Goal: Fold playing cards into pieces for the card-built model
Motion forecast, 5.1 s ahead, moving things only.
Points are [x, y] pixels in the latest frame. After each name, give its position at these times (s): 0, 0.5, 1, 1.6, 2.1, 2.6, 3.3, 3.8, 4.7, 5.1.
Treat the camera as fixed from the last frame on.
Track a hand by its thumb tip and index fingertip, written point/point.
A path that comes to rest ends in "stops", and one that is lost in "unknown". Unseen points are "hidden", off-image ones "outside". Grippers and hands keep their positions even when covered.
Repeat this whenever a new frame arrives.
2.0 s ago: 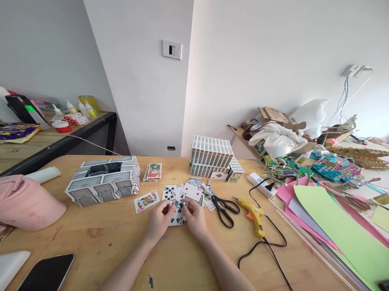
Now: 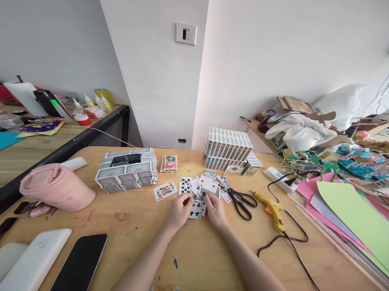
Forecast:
clubs playing card: [196, 208] [196, 206] [197, 207] [198, 207] [197, 205] [199, 203] stops
left hand: [195, 199]/[196, 202] [194, 198]/[196, 198] [195, 198]/[197, 197] [194, 196]/[195, 199] [194, 197]/[196, 197] [191, 201]/[194, 191] [195, 201]/[198, 198] [194, 204]/[200, 199] [194, 206]/[201, 200] [194, 203]/[198, 195]

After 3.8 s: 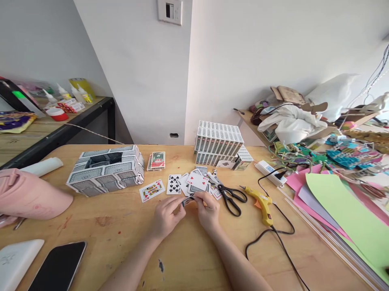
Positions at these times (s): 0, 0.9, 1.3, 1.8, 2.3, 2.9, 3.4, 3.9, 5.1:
clubs playing card: [188, 200] [188, 201] [189, 201] [186, 203] [186, 203] [184, 203] [184, 204] [179, 205] [183, 206]
left hand: [181, 205]/[188, 199] [181, 206]/[189, 200] [181, 203]/[185, 195] [179, 199]/[179, 191] [180, 199]/[184, 192] [178, 199]/[182, 193] [183, 199]/[183, 196] [176, 195]/[176, 195] [176, 195]/[177, 198]
right hand: [198, 197]/[192, 199] [198, 197]/[192, 199] [197, 196]/[194, 196] [193, 196]/[189, 194] [194, 194]/[190, 197] [188, 198]/[187, 197] [187, 201]/[187, 201] [186, 205]/[176, 200] [188, 198]/[184, 198]

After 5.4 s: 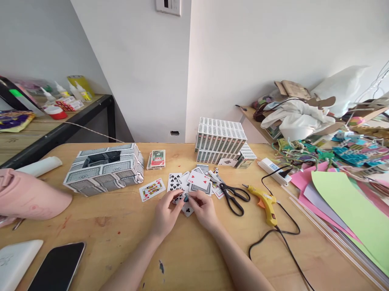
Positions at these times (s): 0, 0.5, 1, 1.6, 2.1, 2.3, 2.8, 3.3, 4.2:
clubs playing card: [185, 203] [188, 199] [189, 199] [188, 200] [189, 198] [189, 197] [189, 199] stops
left hand: [182, 199]/[183, 193] [182, 200]/[184, 198] [180, 202]/[185, 198] [182, 202]/[185, 201] [181, 199]/[184, 197] [180, 198]/[184, 195] [183, 198]/[183, 193] [186, 199]/[190, 193] [187, 200]/[192, 201]
right hand: [189, 198]/[185, 197] [196, 198]/[190, 198] [197, 195]/[191, 197] [194, 196]/[190, 196] [197, 197]/[190, 192] [198, 198]/[192, 189] [196, 193]/[196, 194] stops

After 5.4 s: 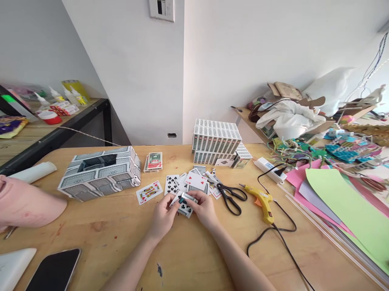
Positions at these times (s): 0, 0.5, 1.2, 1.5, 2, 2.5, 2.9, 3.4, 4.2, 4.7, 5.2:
left hand: [180, 201]/[178, 207] [176, 196]/[175, 196] [179, 202]/[183, 199] [179, 204]/[185, 198] [180, 203]/[179, 191] [179, 198]/[178, 200] [183, 204]/[182, 201] [181, 201]/[180, 197] [174, 198]/[176, 198] [177, 201]/[178, 205] [178, 199]/[182, 193]
right hand: [185, 200]/[185, 196] [187, 198]/[185, 196] [190, 201]/[184, 199] [195, 199]/[187, 198] [195, 195]/[191, 194] [193, 199]/[188, 194] [192, 196]/[193, 198] [191, 197]/[192, 197] [183, 203]/[188, 196] [188, 200]/[188, 203] [188, 198]/[188, 199]

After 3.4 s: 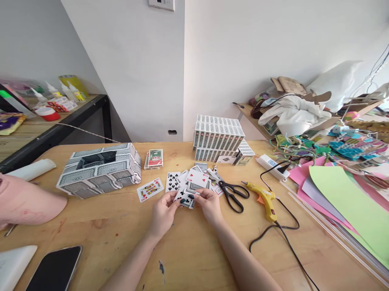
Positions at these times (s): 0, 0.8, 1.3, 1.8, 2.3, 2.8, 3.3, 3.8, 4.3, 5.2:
clubs playing card: [186, 198] [181, 198] [183, 204] [184, 203] [183, 204] [183, 206] [183, 210] [180, 214] [180, 209] [183, 210]
left hand: [182, 198]/[181, 195] [175, 195]/[178, 195] [178, 199]/[180, 203] [180, 197]/[183, 191] [180, 198]/[184, 190] [181, 199]/[181, 198] [178, 200]/[181, 200] [179, 201]/[184, 202] [185, 196]/[184, 198] [182, 199]/[184, 202]
right hand: [192, 195]/[193, 194] [185, 200]/[190, 193] [189, 198]/[190, 201] [190, 196]/[189, 197] [190, 198]/[191, 199] [189, 199]/[190, 200] [193, 195]/[186, 200] [186, 203]/[176, 216] [184, 203]/[175, 206] [184, 201]/[180, 215]

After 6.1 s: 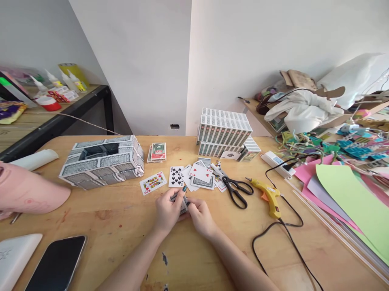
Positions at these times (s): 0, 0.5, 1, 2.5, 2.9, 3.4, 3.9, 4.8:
clubs playing card: [183, 204] [184, 198] [188, 194] [190, 193] [190, 193] [187, 195] stops
left hand: [184, 191]/[185, 195] [180, 189]/[182, 188] [183, 192]/[186, 191] [184, 197]/[188, 193] [184, 193]/[186, 192] [180, 190]/[182, 191] [181, 193]/[185, 194] [183, 193]/[184, 183]
right hand: [184, 205]/[175, 209] [188, 199]/[180, 201] [192, 193]/[189, 195] [197, 193]/[191, 187] [194, 192]/[191, 196] [197, 196]/[190, 191] [195, 196]/[186, 194] [195, 192]/[192, 192]

